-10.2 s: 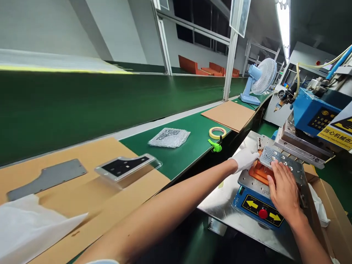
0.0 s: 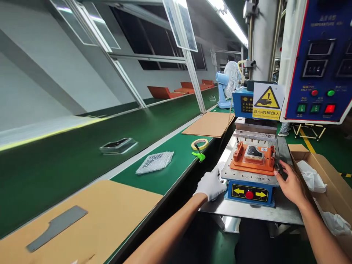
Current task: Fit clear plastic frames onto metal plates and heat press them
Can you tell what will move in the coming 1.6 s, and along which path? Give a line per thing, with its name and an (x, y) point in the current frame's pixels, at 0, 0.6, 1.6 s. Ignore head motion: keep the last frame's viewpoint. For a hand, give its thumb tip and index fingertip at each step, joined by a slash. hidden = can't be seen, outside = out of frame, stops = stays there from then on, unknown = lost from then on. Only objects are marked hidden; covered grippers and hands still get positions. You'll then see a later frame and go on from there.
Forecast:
perforated metal plate: hidden (236, 151) (261, 152)
right hand: (276, 172)/(279, 162) (269, 165)/(273, 154) (266, 168)/(271, 156)

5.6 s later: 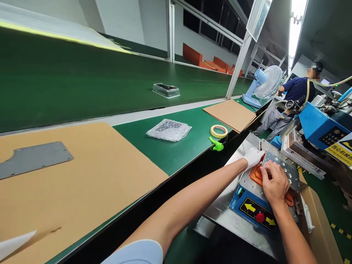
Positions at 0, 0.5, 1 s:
right hand: (263, 167)/(264, 165) (263, 168)/(264, 165) (298, 231)/(299, 220)

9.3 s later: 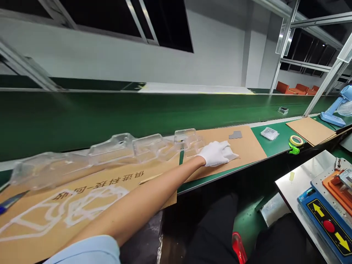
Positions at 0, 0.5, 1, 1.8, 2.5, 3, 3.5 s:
white protective bag: (227, 155) (276, 222) (284, 244) (279, 242) (271, 240) (255, 237) (262, 220)
left hand: (228, 160)/(229, 147) (284, 263)/(292, 233) (262, 226)/(261, 232) (266, 229)/(266, 240) (264, 234)/(266, 239) (252, 223)/(256, 216) (246, 204)/(245, 192)

